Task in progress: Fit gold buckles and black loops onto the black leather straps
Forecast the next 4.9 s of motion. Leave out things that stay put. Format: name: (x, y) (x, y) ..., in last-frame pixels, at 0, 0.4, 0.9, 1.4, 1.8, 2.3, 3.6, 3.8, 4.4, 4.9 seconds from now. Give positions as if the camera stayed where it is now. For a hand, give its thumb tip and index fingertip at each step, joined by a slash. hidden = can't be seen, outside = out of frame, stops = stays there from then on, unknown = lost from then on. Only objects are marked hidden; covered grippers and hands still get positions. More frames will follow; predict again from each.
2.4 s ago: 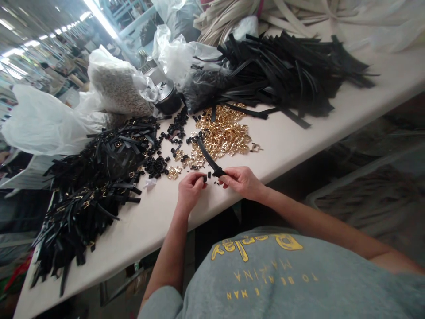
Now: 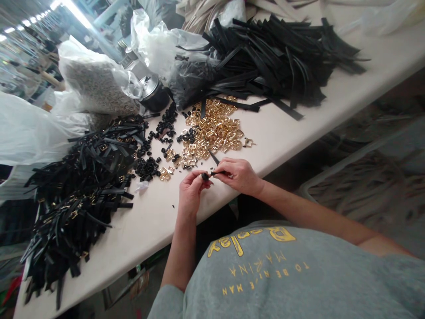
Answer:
black leather strap with gold buckle: (215, 165) (216, 163) (216, 165) (213, 158) (213, 159) (218, 157) (219, 155) (219, 155) (206, 156) (192, 159)
left hand: (204, 175)/(205, 174) (208, 174)/(208, 172) (210, 177)/(208, 174) (220, 177)/(218, 173) (203, 171)/(201, 169) (207, 174)/(206, 171) (217, 178)/(219, 174) (218, 178)/(219, 174) (210, 174)/(211, 172) (197, 170)/(197, 170)
right hand: (214, 175)/(215, 175) (214, 176)/(215, 177) (214, 176)/(216, 178) (220, 177)/(205, 163) (218, 170)/(218, 171) (214, 162)/(217, 166) (220, 165)/(213, 167) (220, 165)/(213, 167) (213, 165)/(214, 160) (204, 173)/(201, 167)

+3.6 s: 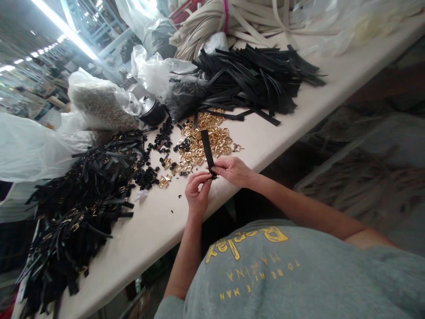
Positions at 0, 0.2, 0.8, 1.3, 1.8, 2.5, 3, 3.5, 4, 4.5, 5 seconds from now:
black leather strap with gold buckle: (210, 159) (210, 160) (199, 161) (187, 165) (188, 165) (187, 166) (185, 167) (190, 166) (191, 182) (191, 186) (195, 186)
left hand: (210, 180)/(211, 177) (211, 180)/(211, 177) (204, 178)/(204, 176) (192, 174)/(192, 174) (192, 173)/(194, 174) (195, 176)/(196, 177) (195, 176)/(196, 176) (199, 176)/(198, 177) (207, 187)/(204, 177) (207, 189)/(204, 180) (193, 182)/(199, 181)
right hand: (211, 169)/(206, 171) (211, 169)/(206, 171) (206, 169)/(206, 165) (198, 177)/(195, 172) (200, 176)/(198, 173) (202, 178)/(200, 174) (202, 177)/(197, 167) (204, 176)/(206, 180) (211, 184)/(213, 190) stops

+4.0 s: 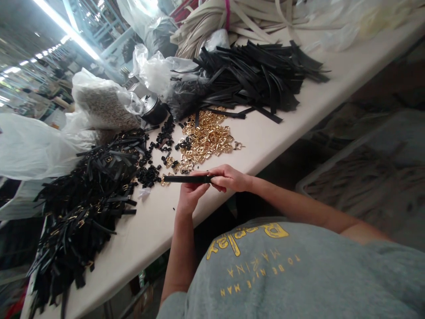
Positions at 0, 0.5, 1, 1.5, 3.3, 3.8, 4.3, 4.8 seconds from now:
plain black leather strap: (229, 113) (229, 113) (229, 113) (229, 113) (229, 113) (229, 113) (224, 111) (207, 209)
left hand: (209, 185)/(206, 174) (208, 186)/(205, 178) (195, 179)/(200, 178) (203, 179)/(203, 173) (58, 241)/(50, 241) (167, 173)/(164, 165) (186, 208)/(186, 203) (179, 207)/(178, 195)
right hand: (213, 182)/(215, 187) (212, 183)/(215, 189) (211, 181)/(214, 186) (209, 178)/(213, 183) (216, 177)/(218, 178) (227, 135)/(225, 130) (235, 113)/(235, 115) (227, 201)/(228, 204)

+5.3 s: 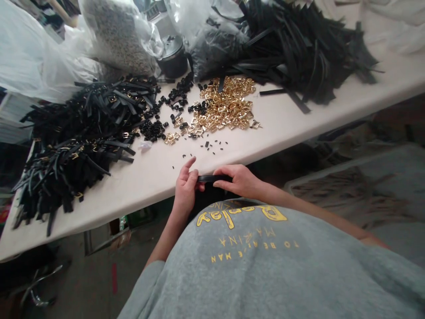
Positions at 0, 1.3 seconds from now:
plain black leather strap: (214, 178) (225, 178)
left hand: (196, 169)/(195, 159) (216, 175)/(215, 174)
right hand: (215, 185)/(215, 181) (227, 181)/(224, 175)

